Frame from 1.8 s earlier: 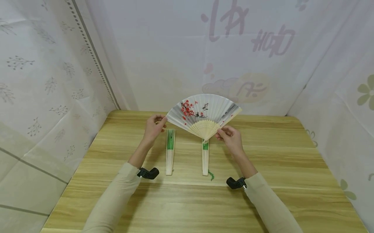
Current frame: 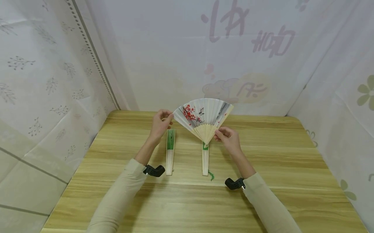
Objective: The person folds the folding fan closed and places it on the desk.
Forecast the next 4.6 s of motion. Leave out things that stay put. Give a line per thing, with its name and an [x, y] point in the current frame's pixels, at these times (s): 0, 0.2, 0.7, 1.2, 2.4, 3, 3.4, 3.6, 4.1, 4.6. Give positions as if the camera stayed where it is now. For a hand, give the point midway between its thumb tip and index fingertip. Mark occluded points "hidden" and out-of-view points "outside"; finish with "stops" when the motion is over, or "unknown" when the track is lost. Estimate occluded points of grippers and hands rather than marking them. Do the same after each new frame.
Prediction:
white folding fan with red blossoms: [205, 120] [205, 121] [205, 122] [204, 123] [204, 124] [204, 126] stops
left hand: [167, 115] [169, 115] [171, 114] [171, 113] [176, 111] [179, 111] [180, 111] [180, 111] [182, 111] [184, 110]
right hand: [211, 132] [211, 132] [211, 133] [210, 133] [208, 133] [207, 134] stops

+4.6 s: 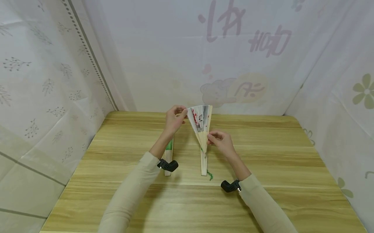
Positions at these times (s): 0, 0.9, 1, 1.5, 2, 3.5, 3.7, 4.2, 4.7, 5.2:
left hand: [182, 110] [185, 108] [186, 108] [186, 108] [186, 108] [186, 111] [187, 113] [189, 114] [191, 116] [190, 118]

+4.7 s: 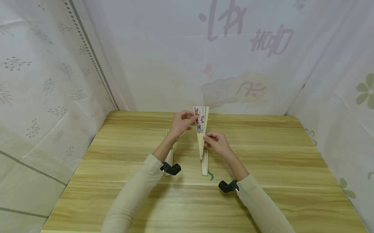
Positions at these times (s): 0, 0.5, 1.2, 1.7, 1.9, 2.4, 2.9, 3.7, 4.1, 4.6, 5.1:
white folding fan with red blossoms: [201, 131] [202, 132] [201, 132] [200, 132] [200, 133] [201, 134] [200, 132] [205, 134] [213, 135] [224, 142] [231, 149]
left hand: [192, 116] [191, 118] [193, 118] [193, 120] [193, 122] [194, 122] [194, 124] [199, 133] [207, 138] [218, 144] [225, 151]
right hand: [199, 139] [200, 139] [198, 139] [197, 139] [198, 139] [198, 140] [197, 139] [202, 138] [210, 139] [221, 145] [229, 152]

